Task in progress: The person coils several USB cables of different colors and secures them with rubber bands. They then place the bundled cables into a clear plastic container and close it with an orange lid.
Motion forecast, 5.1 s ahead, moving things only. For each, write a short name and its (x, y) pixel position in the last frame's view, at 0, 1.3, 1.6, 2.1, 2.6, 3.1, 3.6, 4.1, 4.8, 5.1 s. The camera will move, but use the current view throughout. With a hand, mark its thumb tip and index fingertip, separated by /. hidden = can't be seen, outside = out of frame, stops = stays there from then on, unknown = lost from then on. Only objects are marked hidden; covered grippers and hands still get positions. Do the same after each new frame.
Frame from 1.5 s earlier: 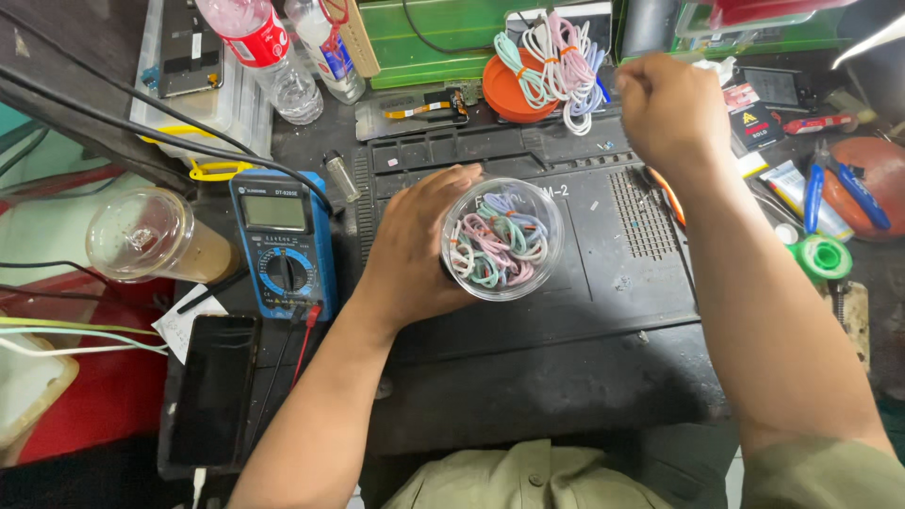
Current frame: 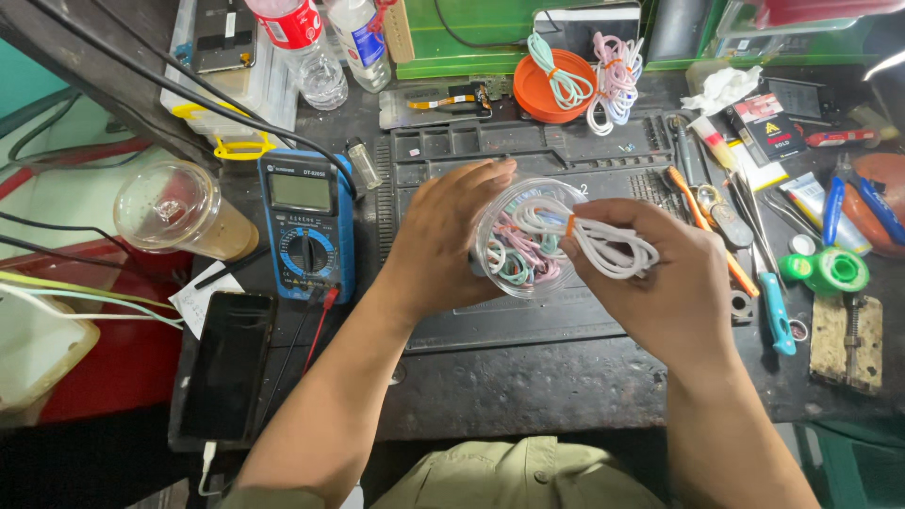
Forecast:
coiled pink USB cable: (615, 64) (615, 64) (615, 64) (615, 64) (615, 64) (615, 64) (615, 64) (615, 64) (592, 56) (583, 54)
left hand: (529, 274)/(510, 179) (528, 269)/(508, 176) (525, 270)/(505, 172) (526, 265)/(505, 174) (524, 260)/(510, 175) (522, 261)/(508, 176) (521, 262)/(505, 175) (517, 264)/(506, 174) stops
right hand: (566, 244)/(579, 222) (536, 261)/(536, 194) (677, 183)/(647, 165) (593, 219)/(588, 206) (593, 220)/(588, 207) (592, 223)/(586, 209) (621, 135)/(623, 117) (619, 125)/(618, 112) (552, 81)/(571, 49) (568, 52)/(584, 43)

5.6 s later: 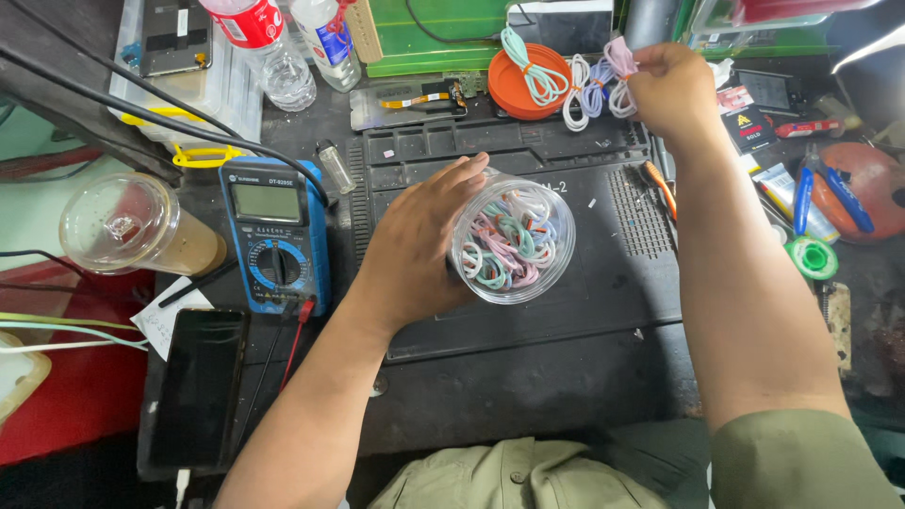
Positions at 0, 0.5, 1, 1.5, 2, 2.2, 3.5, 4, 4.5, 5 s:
clear plastic jar: (512, 239) (512, 239) (514, 238) (520, 244) (515, 244) (517, 243) (514, 240) (519, 244) (503, 213) (511, 225)
coiled pink USB cable: (621, 59) (610, 140) (676, 138) (616, 263) (521, 235) (536, 231) (707, 246) (665, 293) (621, 342) (678, 315)
coiled white USB cable: (622, 96) (604, 169) (594, 189) stops
coiled lavender USB cable: (597, 88) (597, 88) (597, 88) (597, 88) (597, 88) (597, 88) (673, 191) (614, 244) (550, 307) (544, 297)
left hand: (500, 262)/(484, 179) (507, 269)/(488, 180) (512, 267)/(485, 180) (513, 270)/(493, 184) (510, 269)/(492, 185) (512, 268)/(492, 185) (508, 270)/(490, 182) (509, 271)/(495, 186) (503, 273)/(456, 160) (517, 271)/(472, 170)
right hand: (643, 81)/(629, 63) (628, 150)/(621, 126) (656, 152)/(684, 134) (591, 281)/(687, 249) (515, 246)/(532, 222) (528, 249)/(560, 235) (772, 166)/(743, 196) (673, 167)/(630, 205) (552, 343)/(627, 292) (551, 318)/(555, 292)

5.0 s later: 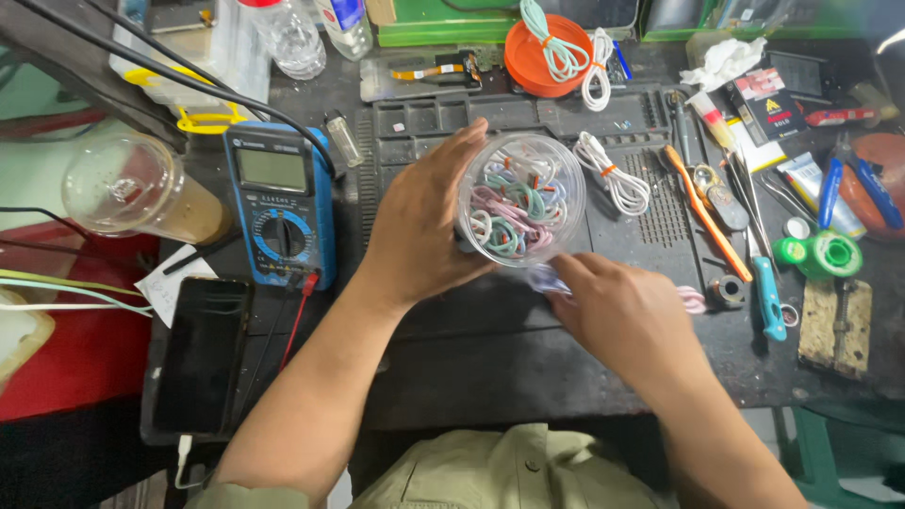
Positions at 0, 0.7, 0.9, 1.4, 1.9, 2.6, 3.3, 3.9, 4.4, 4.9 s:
clear plastic jar: (519, 199) (536, 225) (531, 221) (529, 216) (527, 209) stops
coiled pink USB cable: (689, 300) (603, 259) (610, 260) (631, 264) (664, 225) (657, 228) (604, 237) stops
coiled lavender USB cable: (549, 279) (550, 211) (533, 202) (518, 199) (517, 189) (516, 197) (512, 197) (514, 203) hidden hidden
coiled mint green USB cable: (552, 40) (552, 40) (552, 40) (552, 40) (552, 40) (552, 40) (552, 40) (582, 23) (584, 229) (525, 231)
left hand: (522, 249)/(481, 139) (520, 249)/(511, 166) (519, 248)/(505, 160) (516, 246)/(500, 156) (523, 238)/(497, 148) (523, 244)/(498, 149) (510, 245)/(498, 153) (518, 246)/(493, 146) (522, 241)/(494, 146) (517, 242)/(486, 144)
right hand: (555, 301)/(561, 274) (561, 228)/(580, 209) (530, 223)/(553, 192) (579, 239)/(584, 205) (654, 232)/(765, 158) (673, 243)/(694, 226) (613, 119)/(618, 121) (590, 46)/(597, 22) (533, 229)/(569, 210) (497, 252)/(537, 189)

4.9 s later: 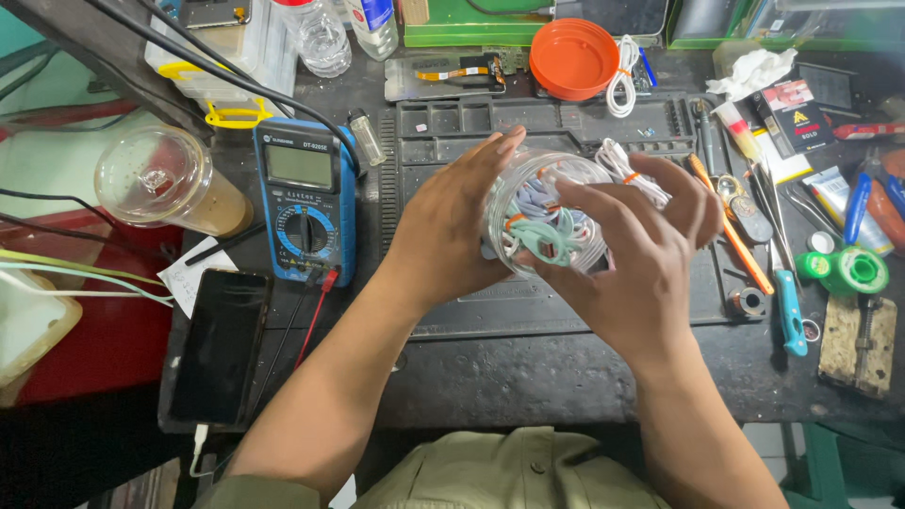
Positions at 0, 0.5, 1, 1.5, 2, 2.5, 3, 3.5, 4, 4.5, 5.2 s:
coiled pink USB cable: (628, 243) (628, 243) (628, 243) (681, 218) (601, 215) (542, 194) (543, 181) (565, 190) (556, 184) hidden hidden
coiled white USB cable: (628, 173) (628, 173) (628, 173) (628, 173) (628, 173) (628, 173) (628, 173) (633, 176) (830, 222) (598, 196) hidden
coiled mint green USB cable: (549, 235) (525, 230) hidden hidden hidden hidden hidden hidden hidden hidden hidden
right hand: (520, 255)/(562, 193) (541, 232)/(539, 222) (687, 216)/(679, 211) (677, 239)/(689, 232) (639, 248)/(616, 224) (545, 213)/(545, 189) (564, 201)/(543, 182) (624, 208)/(658, 166) (796, 192)/(729, 175) (537, 194)/(596, 180) (529, 192)/(526, 201)

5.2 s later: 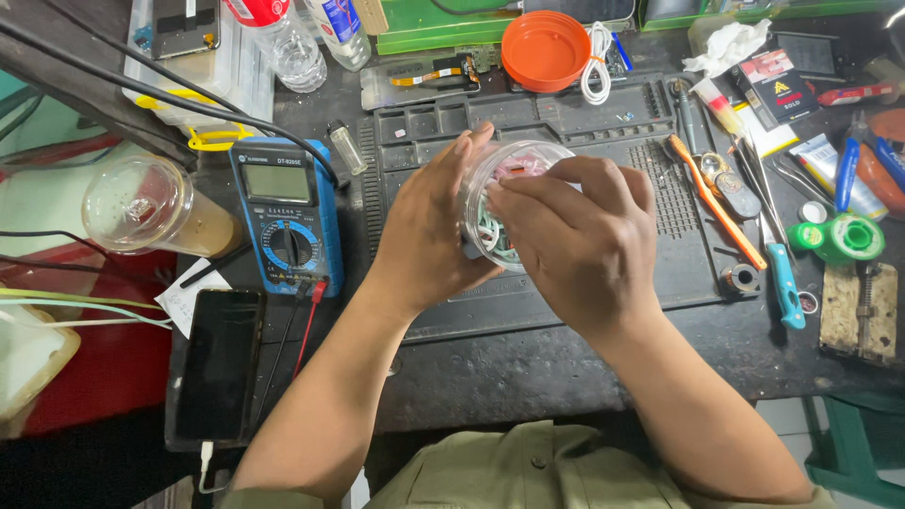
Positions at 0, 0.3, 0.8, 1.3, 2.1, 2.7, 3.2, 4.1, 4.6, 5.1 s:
clear plastic jar: (518, 204) (532, 214) (517, 239) (526, 236) (544, 249) (533, 246) (530, 221) stops
coiled white USB cable: (595, 65) (595, 65) (595, 65) (595, 65) (595, 65) (595, 65) (596, 54) (626, 223) (594, 202) (552, 192)
left hand: (514, 246)/(465, 145) (538, 249)/(507, 166) (435, 211)/(401, 116) (460, 174)/(502, 149) (499, 187)/(524, 167) (454, 172)/(496, 153) (464, 189)/(497, 155) (448, 178)/(485, 151) (460, 183)/(493, 153) (459, 181)/(492, 149)
right hand: (497, 189)/(494, 198) (540, 259)/(516, 211) (512, 343)/(506, 257) (491, 349)/(472, 222) (487, 352)/(498, 230) (606, 66)/(614, 54) (586, 89)/(611, 49) (613, 242)/(643, 227) (562, 212)/(588, 180) (543, 215)/(543, 197)

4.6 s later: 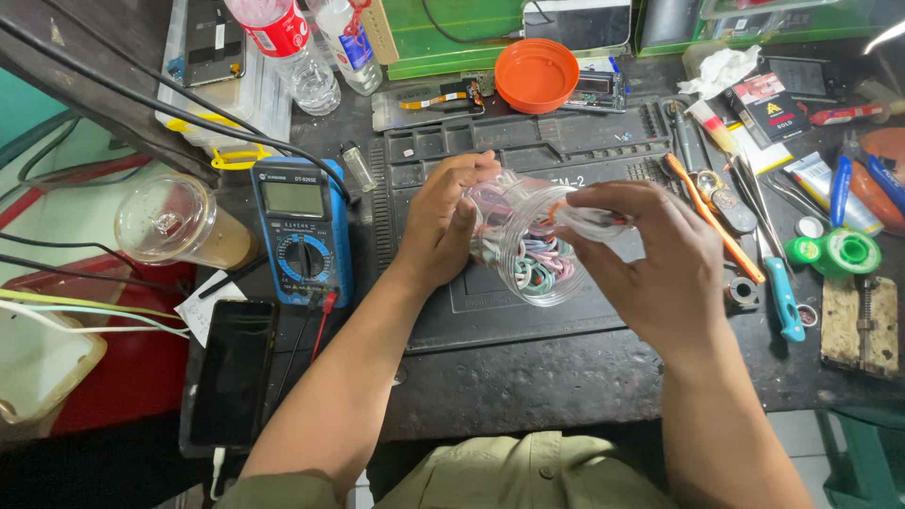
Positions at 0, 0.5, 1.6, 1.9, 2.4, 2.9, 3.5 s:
clear plastic jar: (527, 238) (527, 234) (525, 221) (530, 237) (514, 193) (488, 206) (499, 201)
orange jar lid: (536, 75) (536, 75) (536, 75) (538, 72) (611, 189) (508, 203) (511, 186)
coiled white USB cable: (587, 218) (549, 209) hidden hidden hidden hidden hidden
left hand: (465, 202)/(497, 174) (465, 200)/(496, 171) (478, 255)/(482, 164) (500, 300)/(492, 173) (512, 266)/(475, 154) (515, 262)/(471, 159) (529, 247)/(474, 155)
right hand: (561, 229)/(584, 198) (543, 231)/(543, 215) (586, 109)/(576, 78) (557, 107)/(562, 98) (588, 198)/(647, 107) (477, 240)/(466, 162) (482, 207)/(488, 120)

